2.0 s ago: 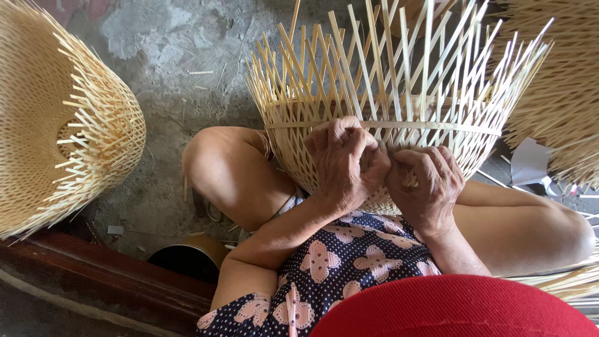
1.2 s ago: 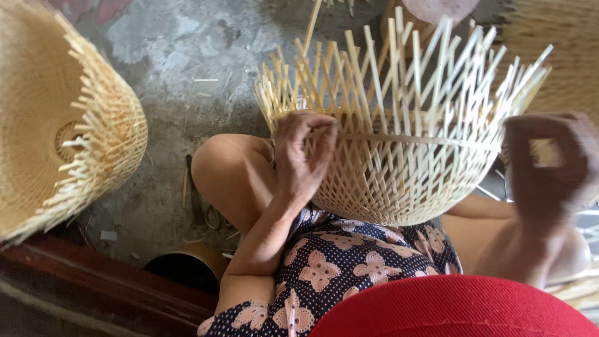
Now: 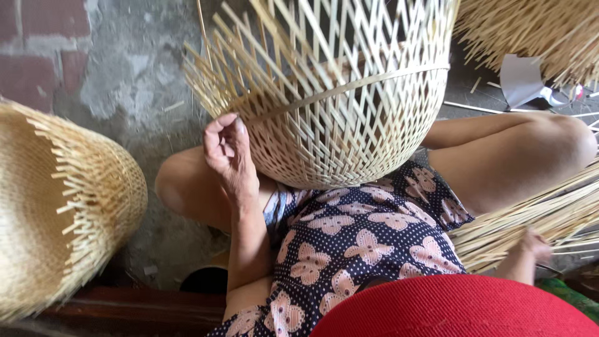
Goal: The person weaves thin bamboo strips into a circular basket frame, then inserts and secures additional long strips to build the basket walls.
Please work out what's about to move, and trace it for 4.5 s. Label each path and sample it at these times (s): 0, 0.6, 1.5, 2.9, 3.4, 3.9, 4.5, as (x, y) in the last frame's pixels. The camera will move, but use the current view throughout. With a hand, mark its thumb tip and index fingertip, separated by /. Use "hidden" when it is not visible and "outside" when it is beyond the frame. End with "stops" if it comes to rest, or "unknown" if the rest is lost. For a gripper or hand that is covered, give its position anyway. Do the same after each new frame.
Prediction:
unfinished woven bamboo basket with horizontal band: (337, 94) (298, 116) (278, 86) (281, 88) (302, 93) (294, 88) (293, 90)
long flat bamboo strip: (533, 245) (368, 144) outside outside (314, 23) (315, 21) (315, 28)
left hand: (240, 126)/(235, 120) (305, 225)/(298, 165) (225, 50)/(214, 47) (242, 65)/(226, 66) (254, 71)/(240, 61) (267, 58)/(242, 30) (276, 56)/(233, 32)
right hand: (459, 130)/(461, 117) (508, 109)/(514, 89) (479, 10)/(477, 16) (406, 31)/(417, 26) (260, 67)/(285, 47) (279, 49)/(283, 39) (292, 34)/(276, 2)

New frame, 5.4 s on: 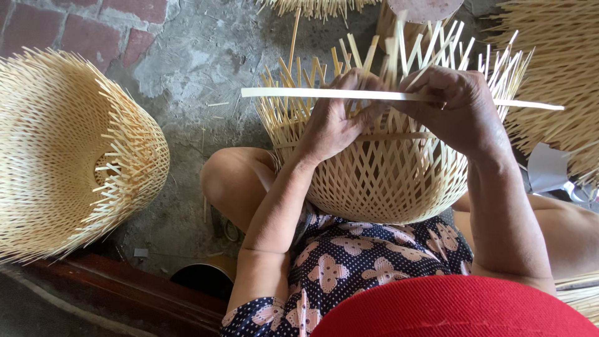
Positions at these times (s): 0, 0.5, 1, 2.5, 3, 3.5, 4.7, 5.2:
unfinished woven bamboo basket with horizontal band: (386, 140) (381, 136) (388, 141) (382, 145) (375, 140) (372, 139) (385, 151) (377, 151)
long flat bamboo strip: (412, 96) (475, 48) (417, 107) (452, 80) (440, 102) (415, 112) (459, 133) (460, 131)
left hand: (381, 105)/(381, 82) (388, 107)/(383, 89) (393, 117)/(386, 101) (395, 123)/(403, 109) (342, 109)/(328, 79) (327, 114)/(320, 113) (383, 141)/(382, 124) (381, 140)/(379, 126)
right hand: (398, 103)/(406, 97) (471, 82)/(479, 57) (404, 116)/(411, 97) (464, 81)/(462, 78) (439, 104)/(445, 105) (427, 112)/(429, 108) (434, 123)/(435, 123) (467, 153)/(469, 144)

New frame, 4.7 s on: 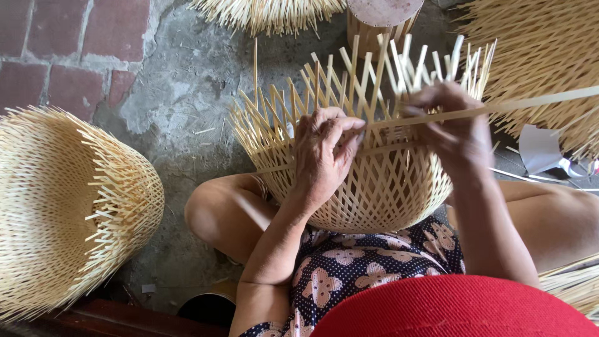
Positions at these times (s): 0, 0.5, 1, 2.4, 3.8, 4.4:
unfinished woven bamboo basket with horizontal band: (365, 148) (361, 148) (358, 160) (356, 167) (354, 166) (360, 171)
long flat bamboo strip: (435, 117) (435, 115) (437, 127) (429, 132) (431, 129) (418, 143)
left hand: (361, 139)/(355, 123) (360, 137)/(353, 125) (361, 139)/(364, 125) (382, 153)/(379, 132) (376, 142)/(375, 136) (370, 156)/(365, 120)
right hand: (408, 111)/(411, 110) (454, 133)/(455, 123) (389, 135)/(393, 130) (401, 125)/(400, 122) (413, 150)/(420, 152) (416, 140)/(426, 140)

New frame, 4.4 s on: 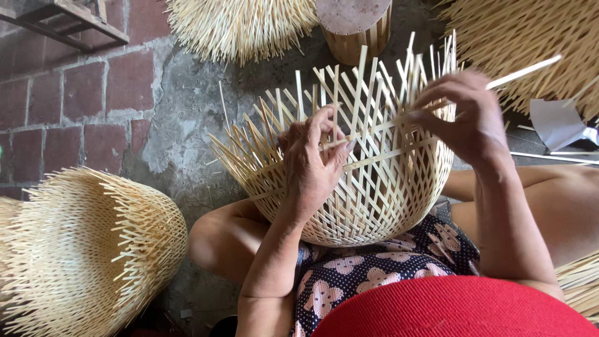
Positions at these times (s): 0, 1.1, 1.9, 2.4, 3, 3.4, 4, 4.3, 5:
unfinished woven bamboo basket with horizontal band: (348, 161) (352, 150) (351, 148) (349, 146) (345, 154) stops
long flat bamboo strip: (402, 121) (409, 110) (406, 117) (408, 118) (404, 125) (402, 119) stops
left hand: (355, 144)/(337, 111) (357, 140)/(350, 110) (362, 138)/(358, 120) (365, 140)/(358, 120) (368, 143)/(364, 124) (364, 140)/(363, 128) (363, 138)/(359, 115) (365, 145)/(361, 108) (369, 150)/(366, 112)
right hand: (403, 117)/(415, 115) (393, 113)/(384, 92) (376, 118)/(377, 110) (364, 137)/(361, 107) (363, 141)/(371, 139) (373, 129)/(371, 120) (392, 122)/(384, 110) (379, 117)/(372, 91) (388, 122)/(387, 123)

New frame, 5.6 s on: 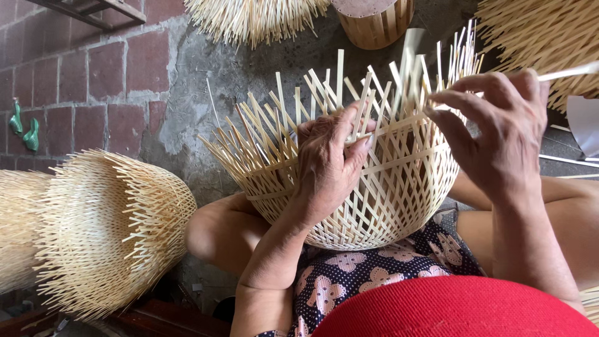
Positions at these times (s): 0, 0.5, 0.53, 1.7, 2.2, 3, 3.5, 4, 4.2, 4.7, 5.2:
unfinished woven bamboo basket with horizontal band: (351, 164) (358, 161) (357, 162) (333, 167) (334, 163) (338, 153) (332, 142) (322, 151) (331, 150) (327, 147) (316, 129)
long flat bamboo strip: (412, 119) (406, 128) (404, 127) (377, 129) (372, 124) (373, 112) (360, 101) (348, 117) (343, 124) (341, 112) (329, 111)
left hand: (369, 136)/(357, 98) (376, 170)/(336, 127) (376, 171)/(338, 128) (385, 173)/(349, 128) (386, 166)/(345, 127) (386, 153)/(351, 124) (381, 135)/(347, 112) (385, 158)/(330, 123) (367, 156)/(303, 135) (365, 149)/(312, 126) (409, 129)/(392, 92)
right hand: (433, 115)/(440, 99) (428, 118)/(429, 116) (429, 118)/(431, 117) (393, 106)/(392, 98) (383, 111)/(371, 95) (383, 100)/(381, 80) (368, 88)/(364, 65) (353, 112)/(341, 53) (351, 114)/(349, 95) (347, 89)/(348, 80) (313, 122)/(306, 109)

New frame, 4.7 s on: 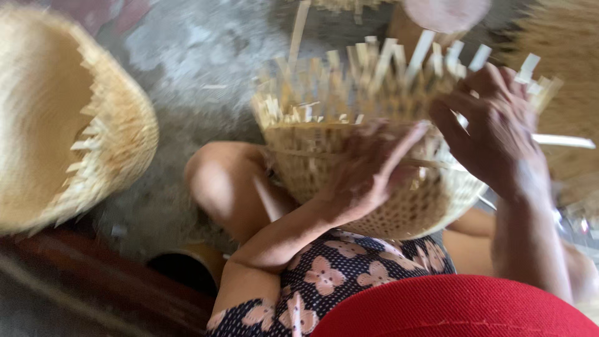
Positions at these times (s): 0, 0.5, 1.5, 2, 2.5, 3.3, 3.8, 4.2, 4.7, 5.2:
unfinished woven bamboo basket with horizontal band: (386, 150) (361, 126) (374, 137) (380, 141) (376, 138) (369, 143) (362, 139) (386, 141) (410, 162) (404, 171)
long flat bamboo strip: (421, 126) (412, 120) (392, 107) (393, 109) (384, 105) (377, 109) (359, 107) (438, 127) (456, 152) (450, 156)
left hand: (415, 167)/(410, 127) (444, 166)/(450, 131) (400, 149)/(376, 107) (404, 150)/(371, 110) (403, 148)/(362, 111) (400, 151)/(350, 108) (387, 150)/(317, 111) (349, 151)/(312, 124) (295, 133)/(284, 115) (295, 134)/(294, 123)
right hand: (434, 109)/(437, 103) (379, 120)/(378, 105) (400, 102)/(414, 94) (389, 105)/(400, 88) (382, 102)/(388, 87) (381, 87)/(394, 89) (360, 99)/(371, 79) (590, 129)/(598, 125) (512, 167)/(494, 158) (529, 184)/(504, 172)

